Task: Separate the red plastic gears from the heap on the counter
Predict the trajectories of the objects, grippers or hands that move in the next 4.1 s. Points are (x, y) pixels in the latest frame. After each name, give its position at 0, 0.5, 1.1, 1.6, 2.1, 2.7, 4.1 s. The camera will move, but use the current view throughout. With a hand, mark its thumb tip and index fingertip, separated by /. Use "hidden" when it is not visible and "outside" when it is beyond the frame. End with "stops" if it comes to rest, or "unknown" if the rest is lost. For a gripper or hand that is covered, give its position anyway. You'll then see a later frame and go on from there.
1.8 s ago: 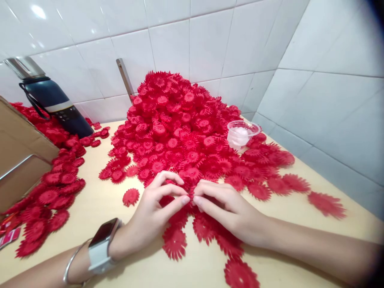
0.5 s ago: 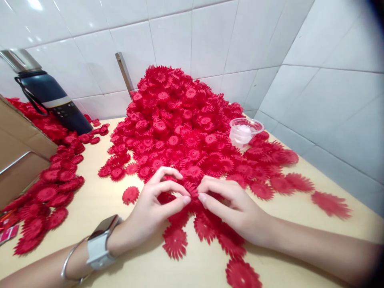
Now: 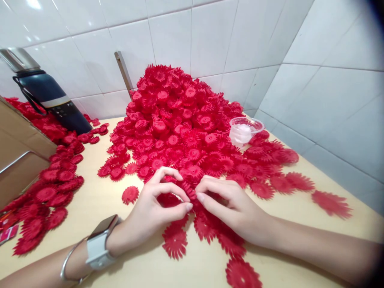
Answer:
stack of red gears: (191, 192) (192, 197) (197, 189) (200, 184) (211, 183) (205, 185) (202, 185)
left hand: (189, 204)/(189, 208) (193, 206)/(190, 209) (179, 187)/(181, 195) (169, 178)/(172, 186) (158, 169)/(160, 173) (164, 177)/(178, 175) (177, 181)/(178, 194)
right hand: (198, 196)/(202, 210) (192, 206)/(204, 215) (203, 196)/(213, 203) (207, 191)/(218, 199) (214, 183)/(227, 195) (210, 188)/(221, 198) (206, 187)/(218, 198)

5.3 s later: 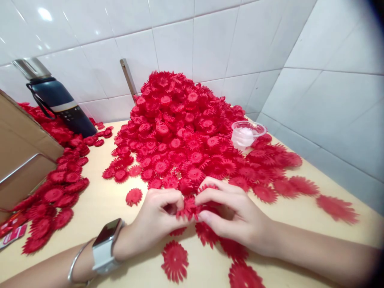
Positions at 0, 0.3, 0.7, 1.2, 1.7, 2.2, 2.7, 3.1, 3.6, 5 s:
stack of red gears: (190, 210) (197, 205) (201, 186) (202, 186) (197, 196) (200, 192) (201, 188) (202, 188) (201, 189) (197, 196)
left hand: (194, 214)/(171, 220) (192, 201)/(179, 222) (158, 169)/(153, 186) (187, 194)/(190, 200) (186, 195)/(189, 201) (190, 198)/(194, 194) (183, 188)/(188, 185) (185, 190)/(188, 189) (188, 195)/(191, 196) (188, 196)/(190, 197)
right hand: (201, 210)/(194, 215) (203, 203)/(207, 215) (209, 186)/(213, 198) (202, 191)/(200, 181) (206, 198)/(199, 202) (202, 196)/(203, 203) (200, 188)/(187, 185) (201, 187)/(186, 182) (200, 184)/(191, 194) (196, 195)/(206, 213)

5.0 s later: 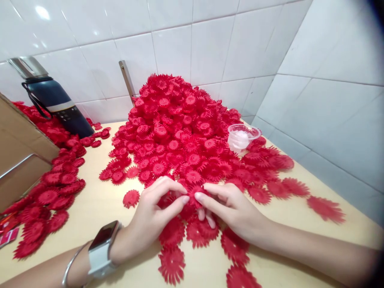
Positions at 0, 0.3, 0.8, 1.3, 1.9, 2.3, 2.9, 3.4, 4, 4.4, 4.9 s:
stack of red gears: (194, 198) (196, 202) (192, 200) (204, 193) (194, 200) (197, 200) (200, 196) (194, 199) (195, 200) (205, 193) (194, 200)
left hand: (186, 198)/(187, 198) (194, 209)/(197, 206) (184, 196)/(186, 203) (171, 186)/(165, 188) (186, 201)/(186, 207) (194, 210)/(197, 209) (168, 178)/(163, 181) (189, 204)/(187, 208) (188, 205)/(193, 211) (166, 177)/(168, 181) (189, 201)/(188, 210)
right hand: (194, 196)/(203, 214) (192, 198)/(215, 219) (194, 199)/(212, 220) (204, 186)/(221, 203) (194, 199)/(210, 221) (193, 204)/(221, 219) (199, 193)/(216, 215) (195, 202)/(214, 216) (193, 204)/(216, 221) (202, 192)/(223, 211) (195, 202)/(208, 215)

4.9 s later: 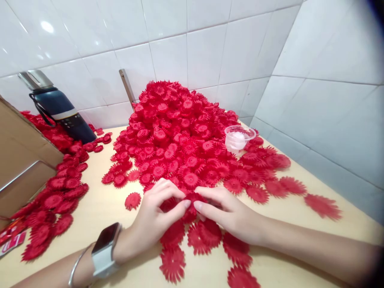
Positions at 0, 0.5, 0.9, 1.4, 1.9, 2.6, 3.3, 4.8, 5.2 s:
left hand: (188, 201)/(187, 210) (190, 206)/(196, 203) (190, 206)/(193, 211) (167, 179)/(169, 183) (186, 200)/(190, 201) (188, 202)/(191, 205) (190, 204)/(187, 199) (177, 164)/(186, 158) (165, 281)/(185, 230)
right hand: (194, 202)/(206, 215) (193, 203)/(215, 217) (191, 206)/(214, 223) (196, 194)/(218, 215) (193, 198)/(208, 213) (191, 200)/(215, 213) (194, 196)/(206, 211) (229, 142)/(219, 133) (208, 239)/(204, 232)

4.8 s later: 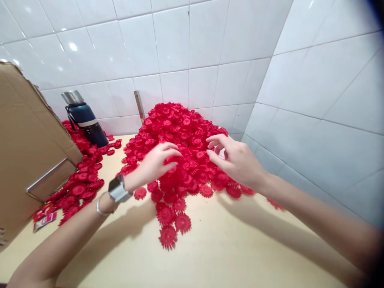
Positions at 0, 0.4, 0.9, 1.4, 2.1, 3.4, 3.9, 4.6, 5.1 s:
small stack of red gears: hidden hidden hidden hidden hidden (165, 178) (177, 171) (200, 162) (193, 192)
left hand: (177, 164)/(183, 161) (166, 236)/(180, 207) (160, 161)/(164, 153) (105, 153)/(105, 151) (123, 154)/(124, 151) unknown
right hand: (210, 151)/(205, 145) (194, 212)/(192, 209) (179, 156)/(171, 153) (191, 166)/(191, 169) (174, 170)/(173, 172) (169, 171)/(163, 170) (182, 164)/(176, 175) (203, 156)/(194, 164) (191, 196)/(188, 200)

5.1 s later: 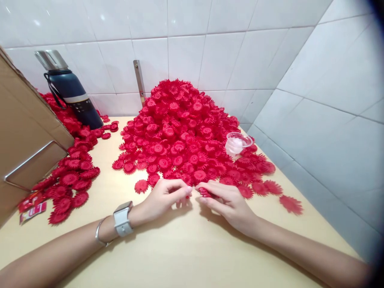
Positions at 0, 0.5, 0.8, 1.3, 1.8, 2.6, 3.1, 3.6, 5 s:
small stack of red gears: (204, 191) (198, 190) (200, 188) (204, 186) (208, 185) (225, 194) (218, 192) (222, 194) (215, 197)
left hand: (191, 188)/(192, 201) (196, 199)/(195, 206) (190, 187)/(189, 203) (186, 182)/(190, 197) (187, 181)/(191, 195) (186, 179)/(190, 193) (186, 179)/(190, 193) (187, 180)/(190, 195) (185, 180)/(187, 197)
right hand: (201, 197)/(197, 199) (197, 201)/(190, 182) (202, 193)/(193, 192) (206, 189)/(194, 185) (210, 180)/(196, 178) (218, 177)/(219, 204) (212, 177)/(212, 189) (216, 187)/(216, 189) (214, 194)/(208, 189)

